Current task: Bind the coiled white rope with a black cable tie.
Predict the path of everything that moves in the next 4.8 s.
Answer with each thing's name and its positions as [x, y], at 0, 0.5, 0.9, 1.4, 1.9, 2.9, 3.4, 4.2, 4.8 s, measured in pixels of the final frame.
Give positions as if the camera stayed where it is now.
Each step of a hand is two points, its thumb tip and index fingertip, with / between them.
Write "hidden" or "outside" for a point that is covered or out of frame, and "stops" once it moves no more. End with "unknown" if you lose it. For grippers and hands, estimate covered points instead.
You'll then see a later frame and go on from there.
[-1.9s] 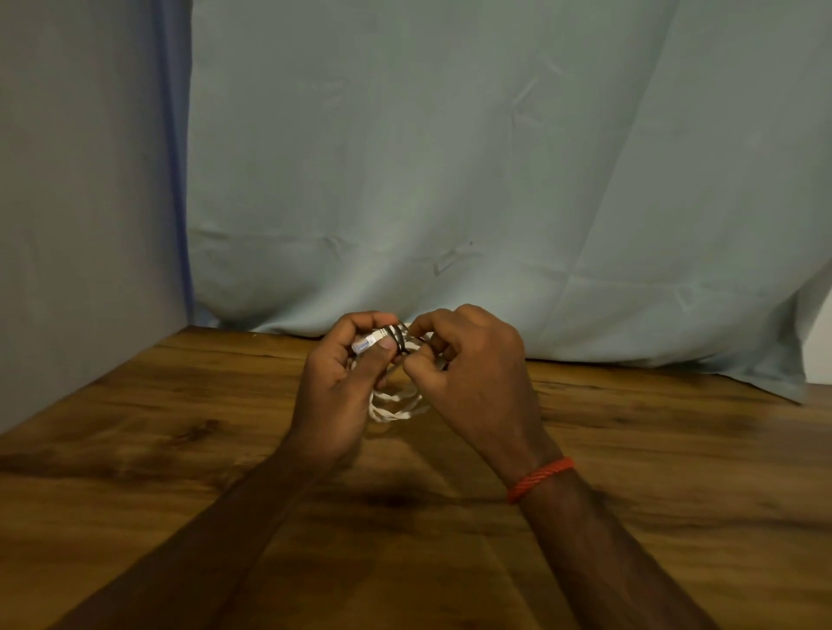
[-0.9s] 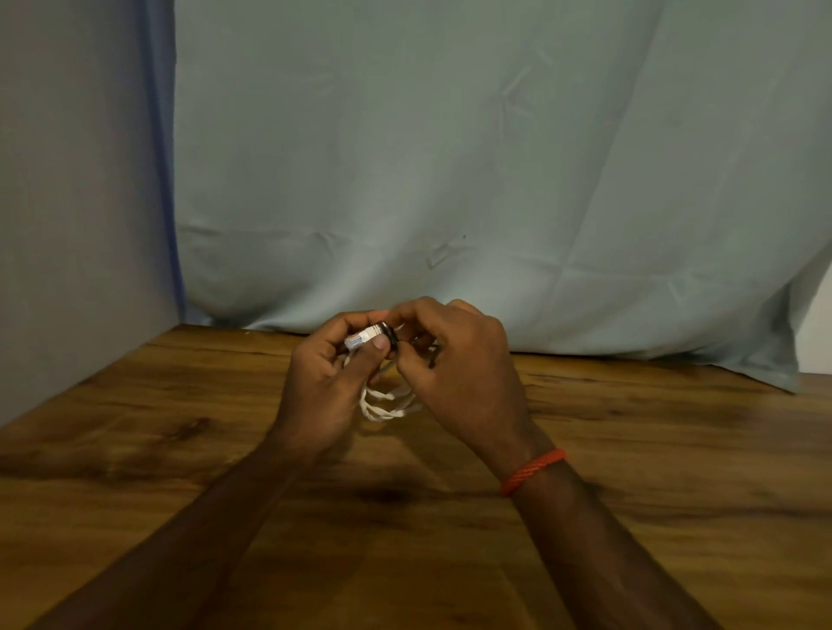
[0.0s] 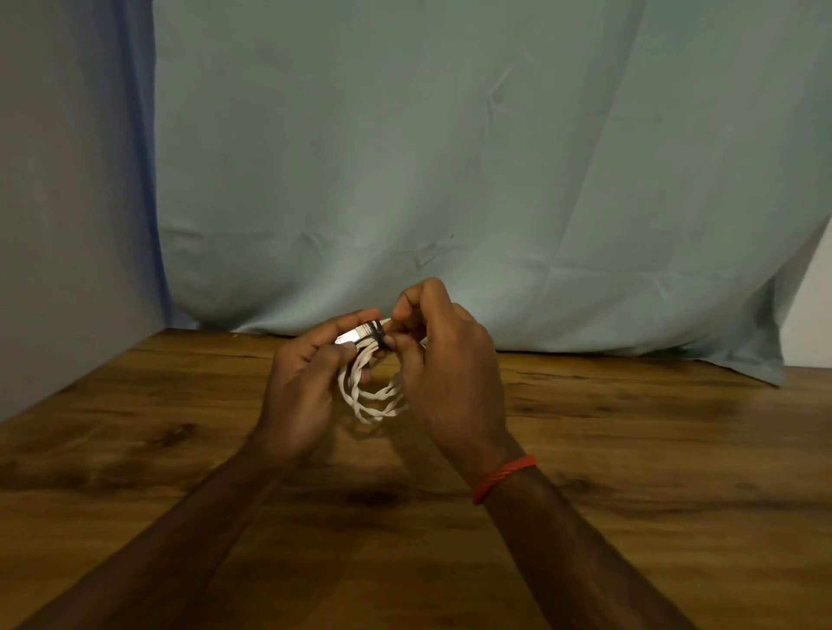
coiled white rope: [372, 377] [373, 374] [372, 376] [374, 389] [371, 410] [406, 423] [402, 435] [392, 434] [386, 444]
black cable tie: [378, 335] [380, 332] [379, 333] [375, 343] [390, 350] [418, 364] [406, 378] [393, 387] hidden
left hand: [350, 346]/[379, 316] [340, 336]/[345, 328] [349, 342]/[366, 337] [349, 337]/[360, 346] [363, 343]/[355, 355] [409, 378]/[413, 379] [414, 408]/[403, 403] [401, 401]/[396, 405] [397, 398]/[388, 415]
right hand: [393, 334]/[397, 317] [410, 335]/[403, 328] [410, 334]/[409, 337] [397, 339]/[394, 332] [363, 350]/[362, 337] [436, 308]/[437, 318] [408, 321]/[413, 325] [403, 353]/[384, 335] [368, 381]/[402, 399]

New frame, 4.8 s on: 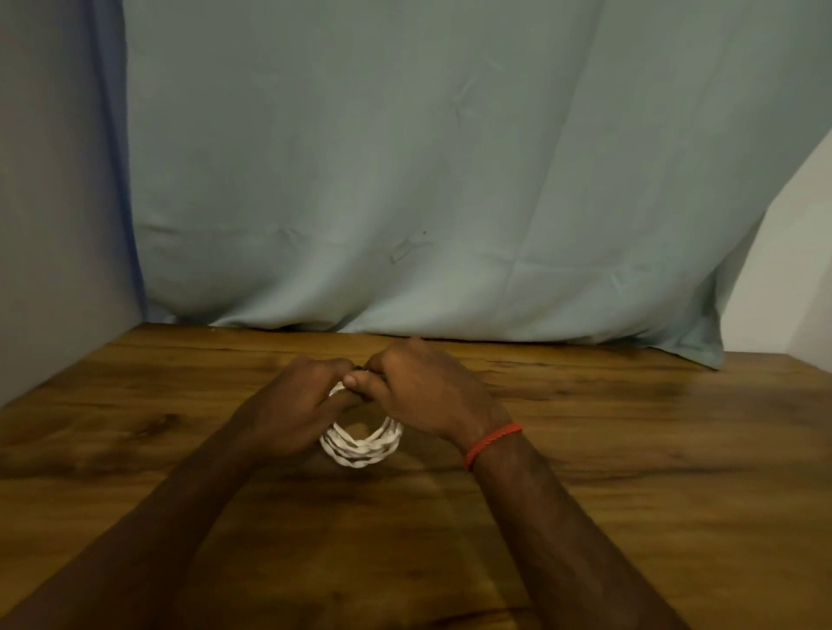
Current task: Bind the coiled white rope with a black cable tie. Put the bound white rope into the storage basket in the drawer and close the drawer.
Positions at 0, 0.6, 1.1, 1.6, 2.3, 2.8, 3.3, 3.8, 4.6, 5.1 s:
coiled white rope: [360, 425] outside hidden hidden hidden hidden hidden hidden hidden hidden
left hand: [370, 385]/[363, 401] [589, 491]/[553, 416] outside unknown
right hand: [344, 370]/[376, 387] [561, 430]/[543, 483] outside unknown

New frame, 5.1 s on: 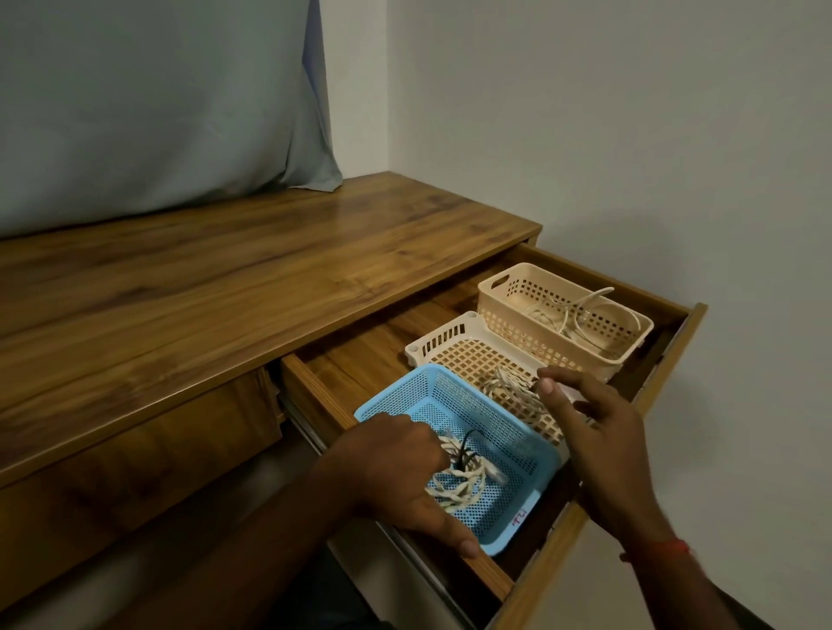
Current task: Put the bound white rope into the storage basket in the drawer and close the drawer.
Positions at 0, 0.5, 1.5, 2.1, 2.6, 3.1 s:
wooden drawer: [504, 403] [481, 373] [462, 347] [443, 335] [428, 325] [420, 319]
left hand: [469, 541]/[419, 474] [441, 507]/[379, 448] [400, 419]/[371, 388] unknown
right hand: [549, 382]/[540, 371] [511, 291]/[531, 258] [482, 284]/[500, 300] unknown

